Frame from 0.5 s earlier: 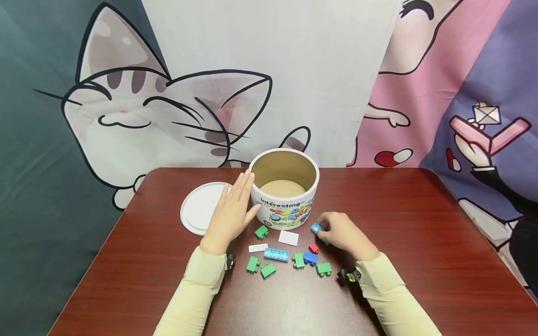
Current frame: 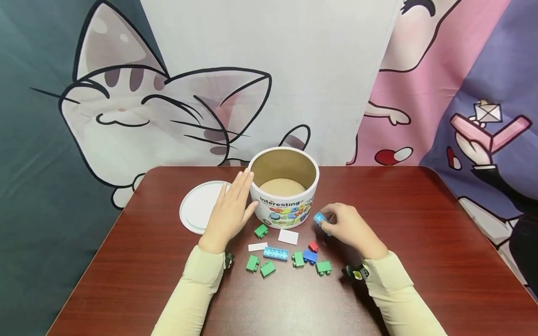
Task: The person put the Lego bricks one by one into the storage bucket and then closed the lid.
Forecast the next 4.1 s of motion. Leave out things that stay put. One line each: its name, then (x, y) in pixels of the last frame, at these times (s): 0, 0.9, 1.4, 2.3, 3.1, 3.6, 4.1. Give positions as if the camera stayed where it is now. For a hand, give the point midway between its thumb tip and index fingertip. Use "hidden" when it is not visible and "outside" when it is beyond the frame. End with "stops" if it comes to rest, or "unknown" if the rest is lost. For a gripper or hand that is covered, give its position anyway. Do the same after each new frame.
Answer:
long light blue Lego brick: (322, 222) (320, 175) (296, 166) (285, 190) stops
right hand: (321, 221) (323, 168) (295, 161) (287, 162) (302, 206) (311, 236) (312, 248)

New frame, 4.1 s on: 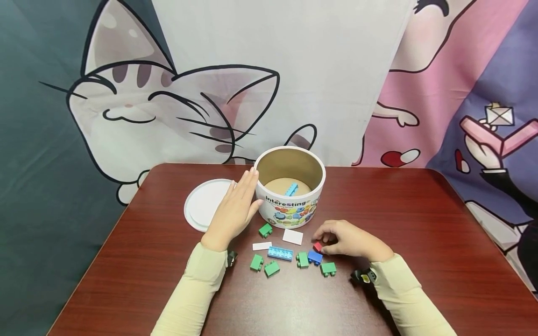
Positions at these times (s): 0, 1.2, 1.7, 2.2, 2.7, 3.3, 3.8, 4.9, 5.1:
small red Lego brick: (318, 246) (318, 225) (321, 201) (308, 174) (291, 168) hidden hidden hidden hidden
right hand: (317, 248) (317, 231) (319, 205) (306, 177) (289, 170) (295, 162) (307, 182) (324, 266) (326, 271)

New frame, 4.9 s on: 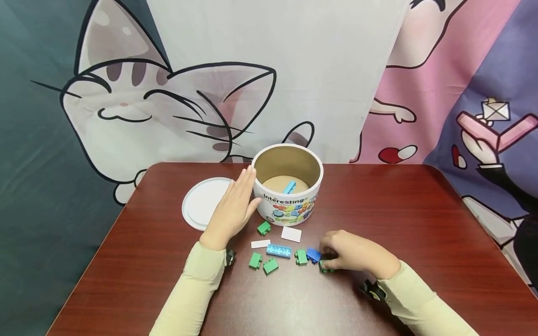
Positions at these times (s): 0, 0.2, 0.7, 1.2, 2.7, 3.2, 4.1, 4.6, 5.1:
green Lego brick: (325, 267) (326, 266) (326, 265) (328, 259) (308, 188) (294, 170) (274, 190) stops
right hand: (323, 263) (325, 268) (326, 269) (327, 262) (308, 192) (293, 171) (290, 161) (302, 182) (307, 227)

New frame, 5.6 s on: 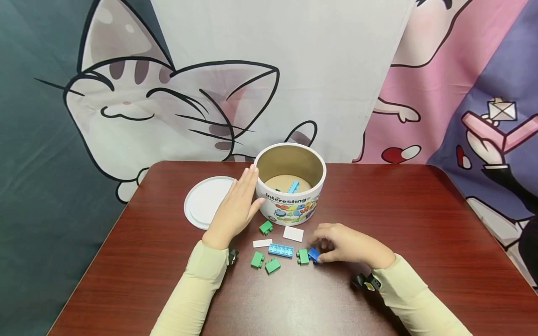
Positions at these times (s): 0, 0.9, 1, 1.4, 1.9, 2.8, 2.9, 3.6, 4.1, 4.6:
dark blue Lego brick: (314, 255) (314, 251) (313, 250) (309, 239) (306, 221) (297, 172) (293, 168) (274, 180) stops
right hand: (313, 256) (313, 254) (313, 253) (308, 244) (306, 227) (298, 176) (293, 172) (290, 158) (298, 167) (304, 201)

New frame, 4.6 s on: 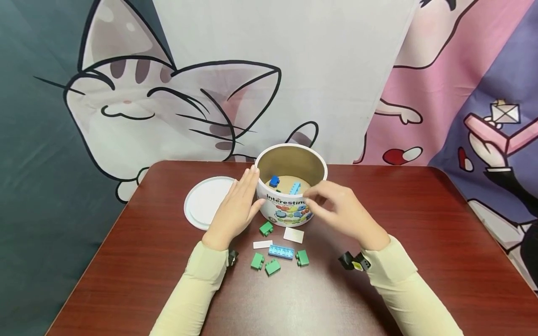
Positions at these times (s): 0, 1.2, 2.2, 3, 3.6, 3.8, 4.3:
green Lego brick: (303, 258) (302, 258) (299, 249) (300, 210) (291, 174) (288, 171) (294, 180)
right hand: (305, 202) (300, 261) (296, 253) (299, 213) (290, 175) (286, 172) (290, 166)

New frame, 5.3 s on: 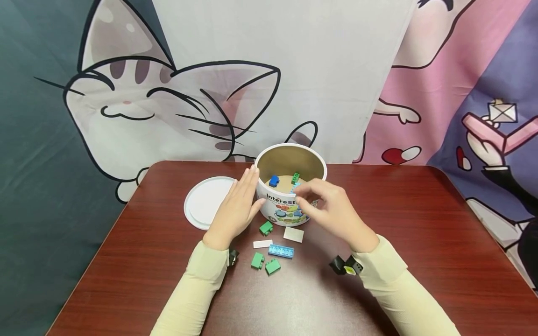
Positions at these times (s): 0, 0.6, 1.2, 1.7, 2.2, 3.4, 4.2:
wide white Lego tile: (293, 234) (293, 234) (293, 234) (293, 234) (294, 234) (292, 217) (288, 172)
right hand: (296, 199) (298, 232) (302, 239) (303, 239) (303, 239) (303, 220) (296, 174)

